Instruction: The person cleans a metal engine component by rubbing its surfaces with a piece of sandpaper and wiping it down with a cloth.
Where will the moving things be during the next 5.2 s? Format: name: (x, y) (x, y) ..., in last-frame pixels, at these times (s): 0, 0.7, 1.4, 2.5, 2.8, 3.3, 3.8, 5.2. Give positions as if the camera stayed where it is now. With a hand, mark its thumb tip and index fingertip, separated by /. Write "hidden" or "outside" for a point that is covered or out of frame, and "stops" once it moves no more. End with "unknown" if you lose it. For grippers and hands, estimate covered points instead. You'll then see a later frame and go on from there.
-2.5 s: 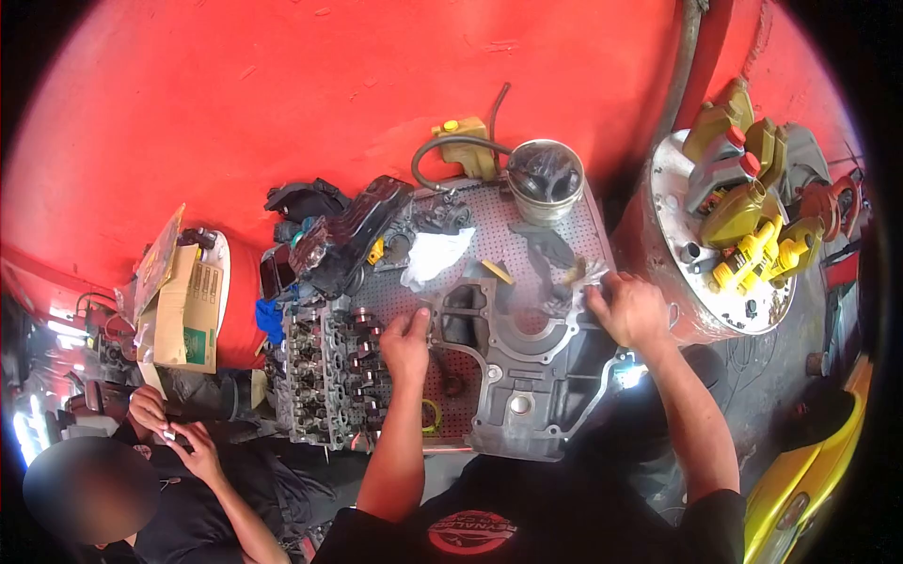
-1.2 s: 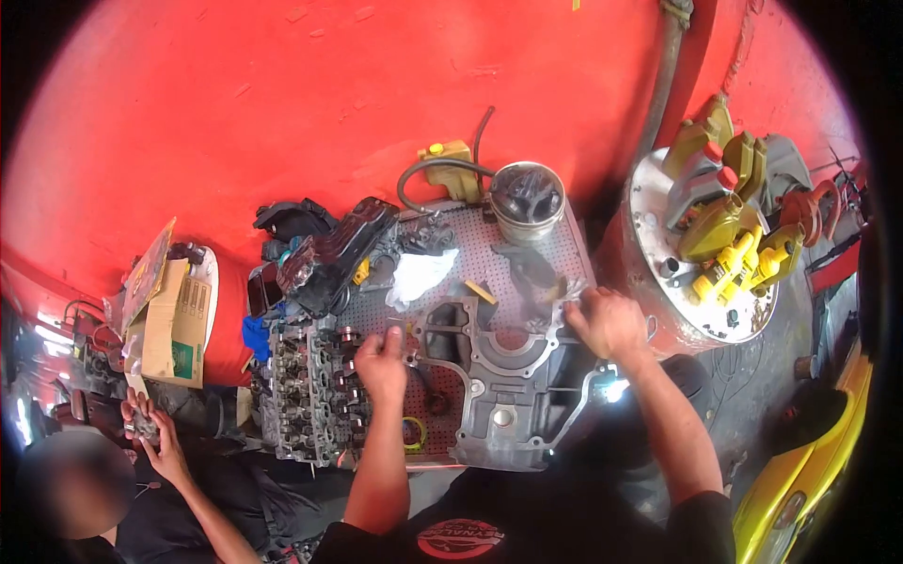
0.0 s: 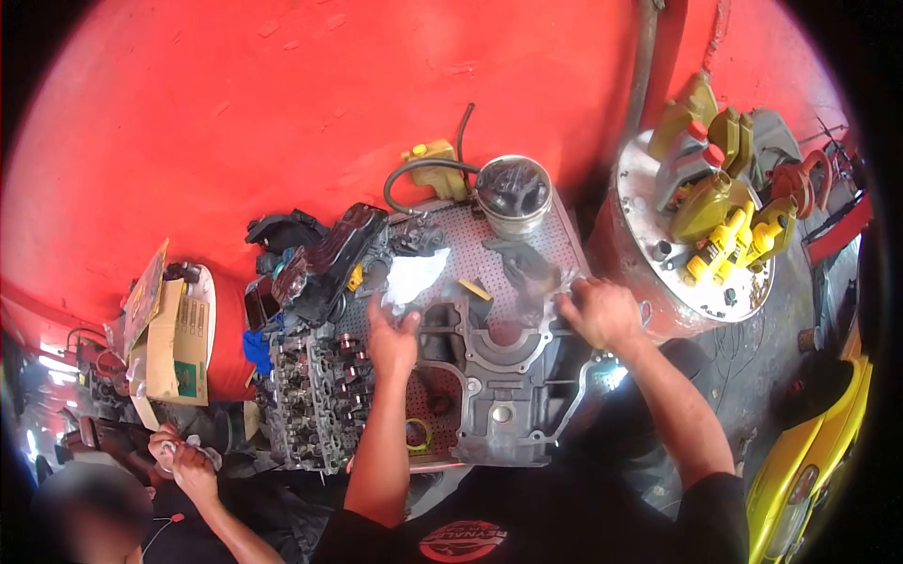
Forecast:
gray cast metal engine housing: (505, 375) (505, 375) (503, 376) (504, 378) (507, 380) (519, 369) (525, 365) (532, 370)
small dark sandpaper piece: hidden (409, 304) (406, 307) (415, 295) (426, 312) (441, 311) (427, 309) (402, 293)
left hand: (412, 319)/(375, 298) (420, 311)/(405, 300) (423, 306)/(412, 306) (421, 291)/(410, 286) (433, 304)/(423, 306) (450, 299)/(440, 301) (440, 302)/(426, 305) (416, 285)/(404, 293)

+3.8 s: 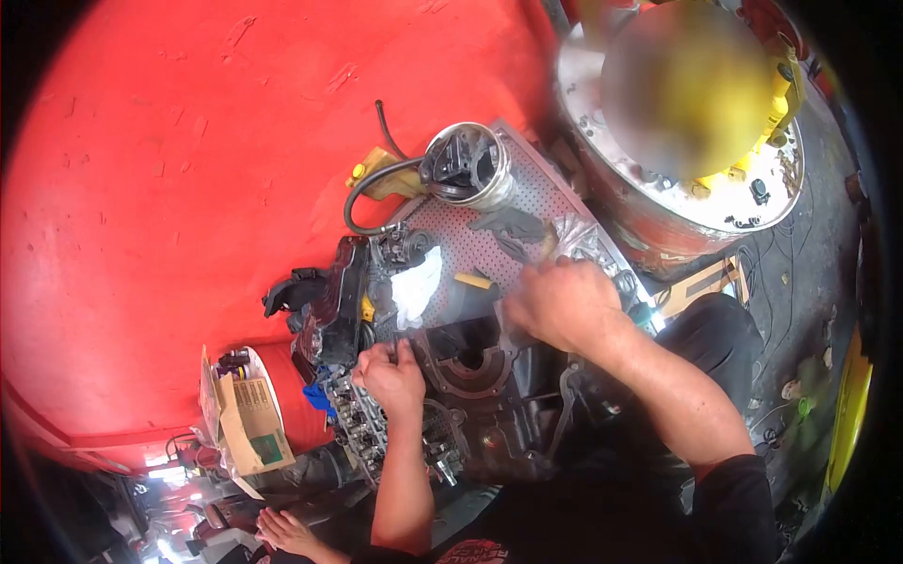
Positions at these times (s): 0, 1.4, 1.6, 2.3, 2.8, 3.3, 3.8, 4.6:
small dark sandpaper piece: (394, 352) (363, 348) (371, 358) (385, 349) (397, 330) (367, 383) (414, 347) (406, 339)
left hand: (402, 340)/(392, 348) (373, 336)/(367, 346) (381, 343)/(371, 349) (394, 344)/(383, 328) (400, 339)/(399, 332) (374, 375)/(364, 373) (420, 352)/(410, 346) (416, 336)/(406, 336)

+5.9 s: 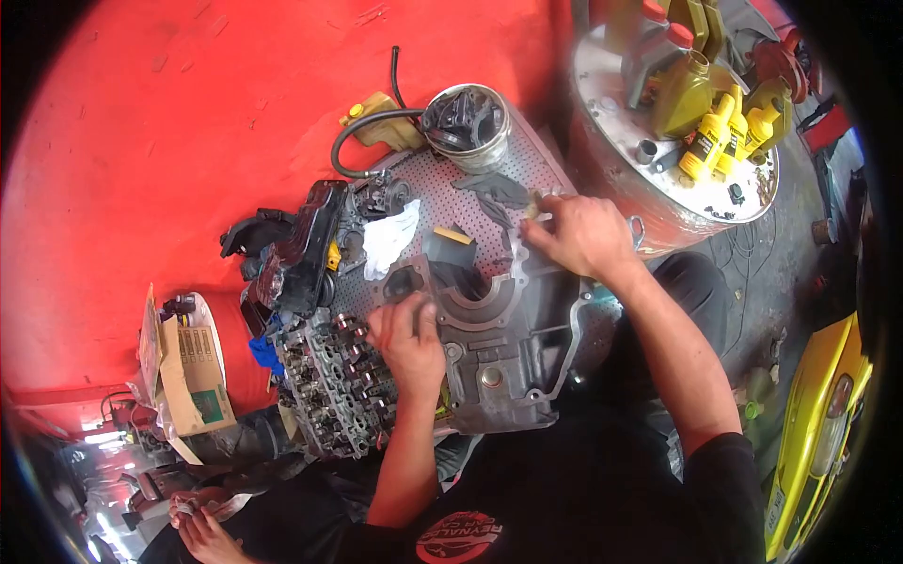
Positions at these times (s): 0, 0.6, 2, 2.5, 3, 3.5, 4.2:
small dark sandpaper piece: (419, 316) (402, 308) (414, 296) (415, 299) (417, 298) (417, 292) (420, 321)
left hand: (433, 311)/(420, 298) (415, 307)/(400, 291) (418, 297)/(410, 289) (418, 295)/(411, 287) (421, 289)/(414, 285) (420, 284)/(412, 278) (424, 313)/(415, 304)

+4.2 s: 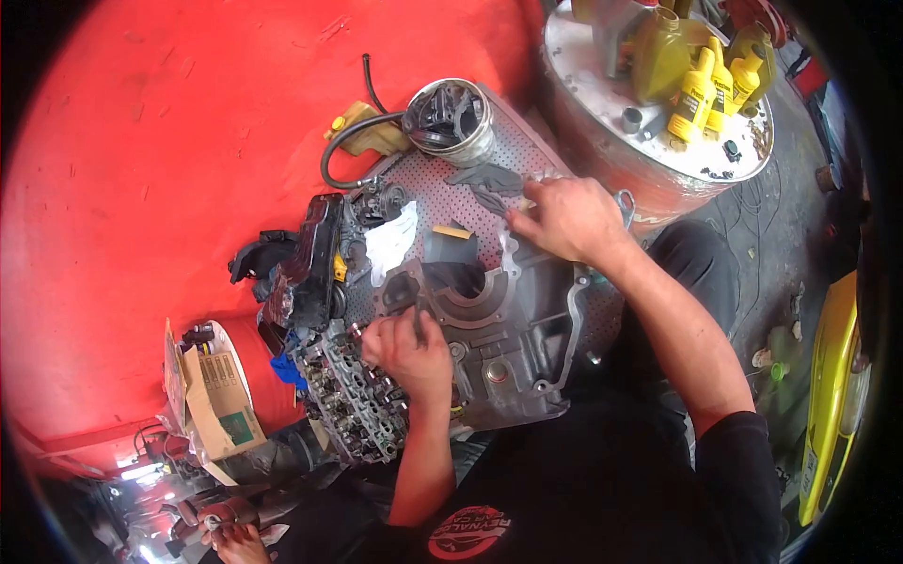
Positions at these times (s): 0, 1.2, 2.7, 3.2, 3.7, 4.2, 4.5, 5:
gray cast metal engine housing: (487, 333) (503, 325) (515, 310) (513, 300) (511, 302) (512, 307) stops
small dark sandpaper piece: (419, 324) (417, 304) (413, 305) (418, 311) (418, 315) (409, 301) stops
left hand: (423, 316)/(412, 308) (423, 296)/(411, 296) (419, 308)/(406, 300) (422, 296)/(410, 293) (424, 303)/(410, 301) (420, 305)/(407, 296) stops

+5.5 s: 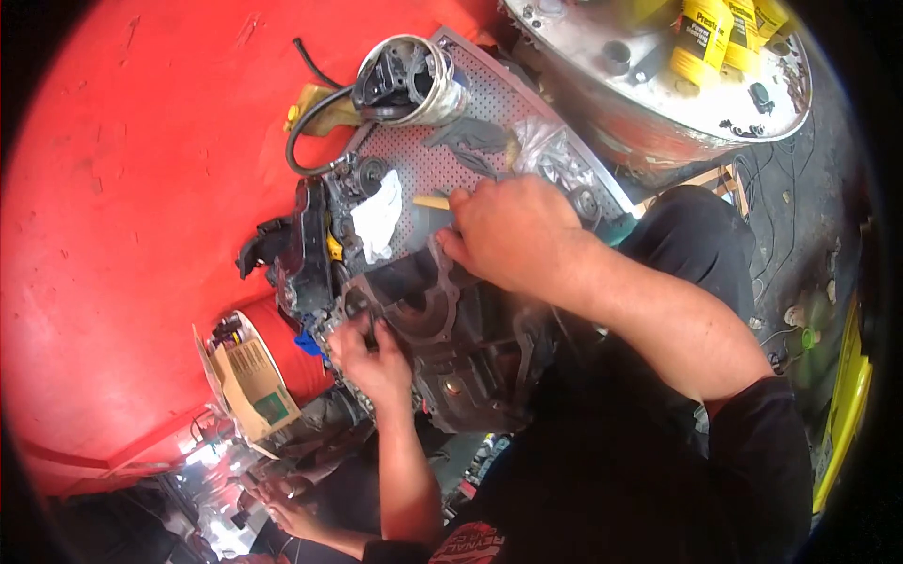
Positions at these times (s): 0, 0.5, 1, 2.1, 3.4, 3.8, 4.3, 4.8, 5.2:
gray cast metal engine housing: (444, 343) (439, 348) (441, 345) (448, 334) (508, 297) (416, 355) (416, 369) stops
small dark sandpaper piece: (371, 336) (372, 336) (367, 320) (408, 425) hidden hidden hidden hidden hidden
stained gray-white cloth: (549, 148) (549, 148) (549, 148) (549, 148) (549, 148) (544, 127) (393, 131) (386, 154) (339, 192)
left hand: (376, 319)/(364, 317) (379, 322)/(368, 314) (378, 318)/(367, 309) (416, 415)/(395, 415) (452, 412)/(440, 404) (449, 415)/(434, 409) (449, 423)/(430, 413) stops
right hand: (452, 234)/(481, 216) (450, 233)/(482, 218) (448, 240)/(480, 219) (433, 230)/(449, 183) (578, 121)/(564, 131) (578, 89)/(562, 102) (298, 250)/(303, 217) (324, 215)/(320, 193) (293, 352)/(282, 323)

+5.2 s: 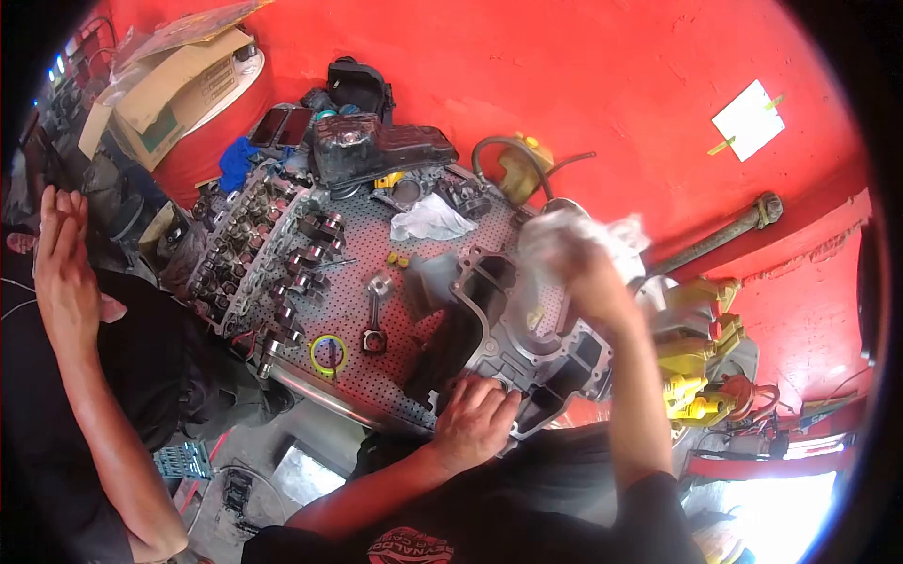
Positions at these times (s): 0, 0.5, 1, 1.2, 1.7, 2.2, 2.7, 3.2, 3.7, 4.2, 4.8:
stained gray-white cloth: (576, 247) (518, 262) (693, 291) (744, 350) (651, 501) (397, 401) (341, 372) (439, 266) (439, 224) (402, 447) (339, 367)
left hand: (508, 415)/(514, 393) (507, 415)/(513, 395) (374, 355)/(369, 350) (381, 372)/(369, 353) (573, 471)/(597, 430) (389, 359)/(419, 356) (338, 344)/(350, 336) (448, 266)/(467, 239) (468, 235)/(493, 199) (404, 461)/(434, 453) (342, 373)/(366, 345)
right hand: (547, 256)/(545, 231) (520, 255)/(527, 248) (776, 329)/(768, 305) (794, 385)/(800, 359) (620, 485)/(641, 438) (466, 414)/(455, 346) (565, 240)/(573, 241) (592, 341)/(611, 332) (587, 350)/(609, 336) (597, 351)/(619, 331) (416, 474)/(433, 423)

